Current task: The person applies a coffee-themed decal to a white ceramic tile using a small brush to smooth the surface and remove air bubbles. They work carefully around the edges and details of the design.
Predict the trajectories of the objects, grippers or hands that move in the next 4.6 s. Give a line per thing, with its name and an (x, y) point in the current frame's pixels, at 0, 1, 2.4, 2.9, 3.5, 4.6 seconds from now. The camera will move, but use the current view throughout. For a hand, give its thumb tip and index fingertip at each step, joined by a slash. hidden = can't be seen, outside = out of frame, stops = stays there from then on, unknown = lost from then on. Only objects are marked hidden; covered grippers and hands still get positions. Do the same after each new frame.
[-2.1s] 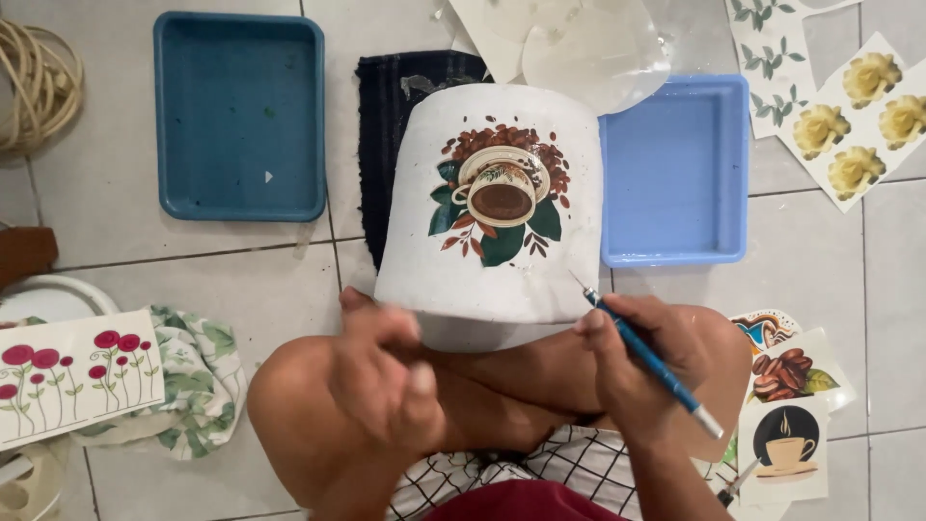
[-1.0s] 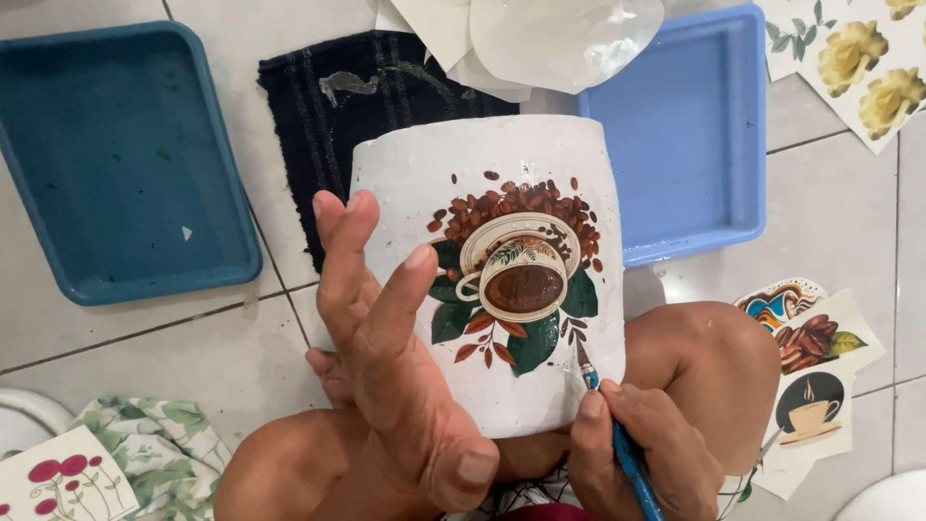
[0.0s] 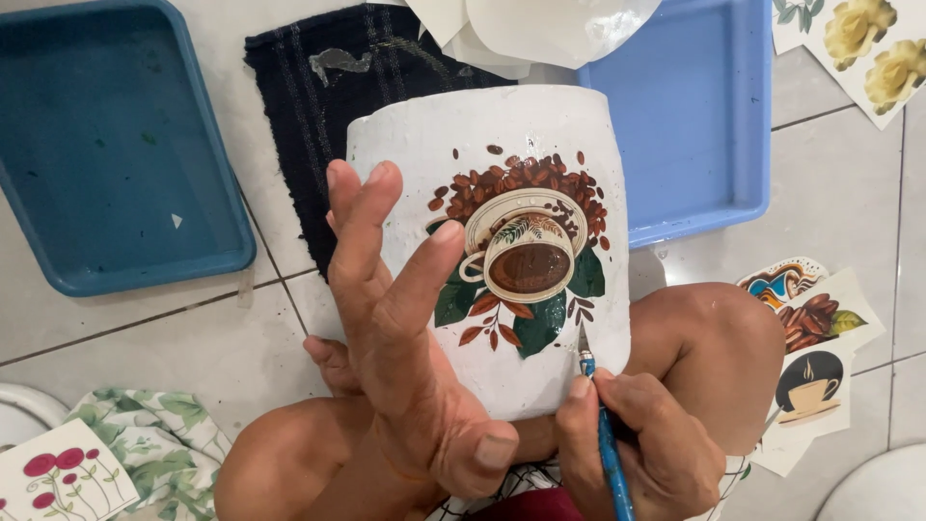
blue craft knife: (605, 430) (698, 415) (709, 387) (712, 351) (716, 365) (687, 422)
left hand: (497, 425)/(458, 238) (488, 402)/(443, 224) (482, 403)/(445, 226) stops
right hand: (585, 376)/(604, 388) (637, 359)/(633, 349) (647, 346)/(639, 347) (647, 336)/(643, 332) (663, 337)/(653, 331) (654, 364)/(645, 365)

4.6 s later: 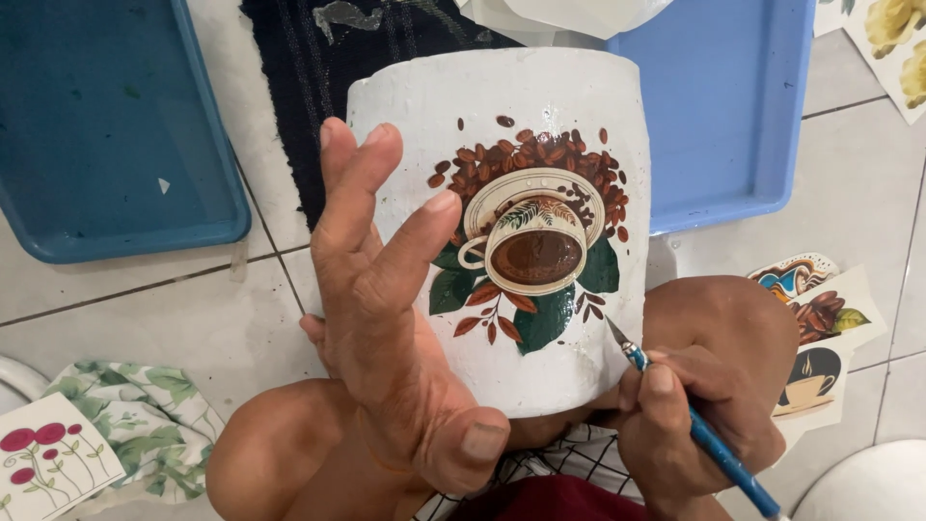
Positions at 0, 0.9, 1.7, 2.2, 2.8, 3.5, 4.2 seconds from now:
blue craft knife: (697, 427) (739, 347) (741, 341) (738, 307) (754, 269) (730, 376) (730, 373)
right hand: (666, 364)/(656, 364) (672, 325)/(668, 316) (664, 321)/(661, 311) (660, 303)/(659, 296) (667, 285)/(669, 281) (654, 319)/(653, 313) (652, 317)/(650, 314)

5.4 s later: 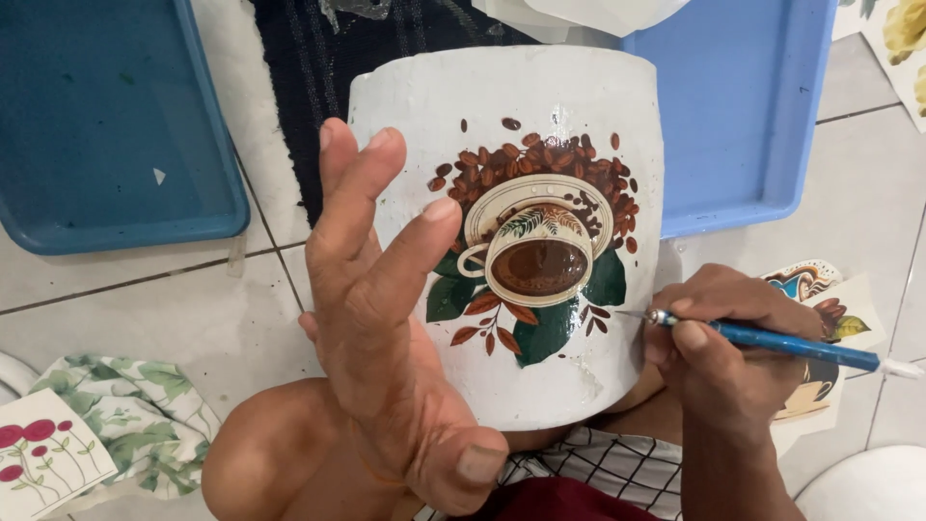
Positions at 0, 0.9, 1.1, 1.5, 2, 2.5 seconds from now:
left hand: (483, 447)/(448, 222) (482, 442)/(449, 222) (480, 445)/(451, 222) (480, 441)/(447, 219) (481, 430)/(448, 219) (480, 426)/(449, 222)

